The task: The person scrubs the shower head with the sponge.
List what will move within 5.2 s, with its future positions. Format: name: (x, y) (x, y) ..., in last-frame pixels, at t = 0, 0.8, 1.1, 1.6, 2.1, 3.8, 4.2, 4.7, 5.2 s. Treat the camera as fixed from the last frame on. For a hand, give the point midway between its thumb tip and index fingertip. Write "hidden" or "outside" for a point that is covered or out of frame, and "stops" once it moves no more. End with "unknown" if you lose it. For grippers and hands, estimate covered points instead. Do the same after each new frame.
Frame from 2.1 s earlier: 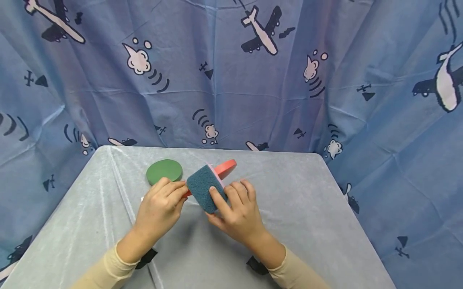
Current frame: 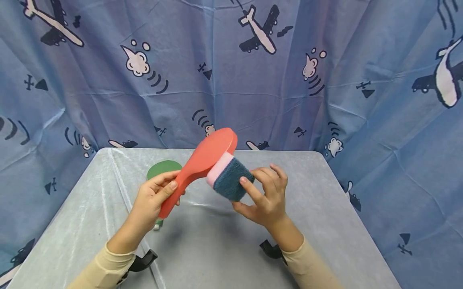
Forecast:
red shower head: (202, 162) (204, 164) (206, 176) (208, 179) (199, 171) (195, 169) (197, 170) (196, 169) (201, 174)
pink and teal sponge: (230, 177) (216, 184) (239, 162) (247, 158) (222, 177) (216, 183) (234, 166) (239, 161) (246, 157)
left hand: (190, 179) (205, 195) (206, 194) (207, 196) (205, 195) (200, 189) (199, 189) (199, 187) (205, 192)
right hand: (248, 186) (237, 187) (247, 177) (256, 172) (241, 184) (240, 185) (246, 178) (250, 174) (256, 171)

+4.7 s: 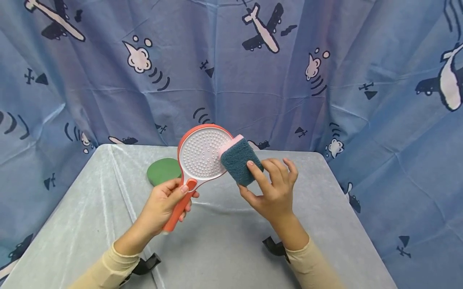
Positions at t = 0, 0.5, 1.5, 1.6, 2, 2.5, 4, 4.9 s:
red shower head: (198, 168) (203, 172) (191, 173) (189, 174) (197, 191) (198, 196) (176, 158) (194, 169)
pink and teal sponge: (241, 161) (249, 157) (212, 189) (211, 190) (227, 170) (218, 176) (243, 157) (246, 157)
left hand: (200, 186) (206, 191) (198, 184) (196, 183) (199, 188) (197, 187) (163, 163) (186, 176)
right hand: (251, 174) (258, 171) (229, 197) (229, 198) (240, 182) (234, 186) (251, 168) (249, 169)

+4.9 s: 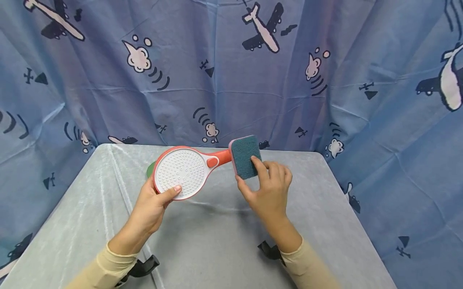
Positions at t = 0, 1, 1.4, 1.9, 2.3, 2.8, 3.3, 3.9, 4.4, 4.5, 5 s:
red shower head: (194, 169) (194, 164) (197, 172) (194, 169) (187, 163) (185, 158) (190, 162) (194, 165) (200, 168) (200, 169) (205, 176)
pink and teal sponge: (245, 157) (240, 161) (227, 169) (254, 152) (257, 150) (260, 150) (262, 149) (262, 148) (261, 148) (261, 149) (247, 157)
left hand: (185, 176) (185, 177) (190, 179) (179, 178) (171, 173) (163, 171) (164, 160) (169, 166) (174, 170) (178, 172) (181, 170)
right hand: (249, 169) (248, 171) (239, 178) (264, 161) (271, 159) (273, 160) (275, 159) (275, 158) (271, 157) (268, 158) (257, 167)

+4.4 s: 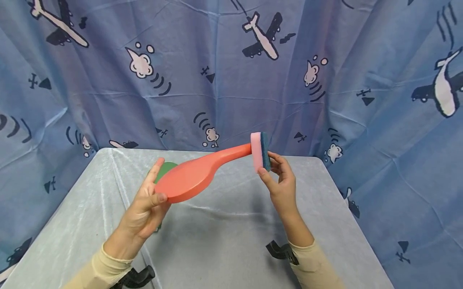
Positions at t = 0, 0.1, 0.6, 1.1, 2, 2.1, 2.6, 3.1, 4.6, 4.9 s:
red shower head: (200, 172) (201, 173) (205, 180) (198, 174) (199, 171) (200, 172) (200, 172) (199, 176) (196, 180) (189, 176)
pink and teal sponge: (260, 152) (260, 153) (247, 161) (225, 173) (249, 160) (250, 160) (250, 162) (223, 177) (222, 184) (232, 185)
left hand: (175, 173) (179, 175) (182, 174) (181, 175) (183, 173) (185, 173) (183, 172) (183, 171) (185, 178) (178, 174)
right hand: (271, 161) (268, 162) (257, 170) (240, 181) (254, 171) (255, 170) (255, 171) (235, 186) (236, 188) (240, 188)

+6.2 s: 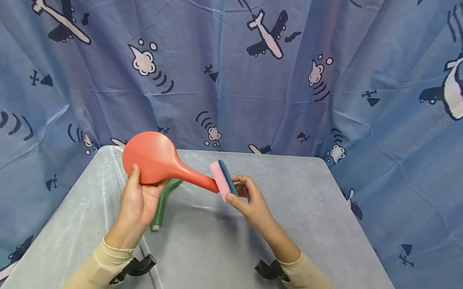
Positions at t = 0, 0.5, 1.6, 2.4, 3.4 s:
red shower head: (166, 165) (183, 177) (193, 193) (208, 190) hidden
pink and teal sponge: (224, 181) (206, 202) (212, 196) (243, 172) hidden
left hand: (151, 158) (179, 169) (199, 184) (208, 181) unknown
right hand: (237, 188) (224, 210) (231, 201) (254, 180) unknown

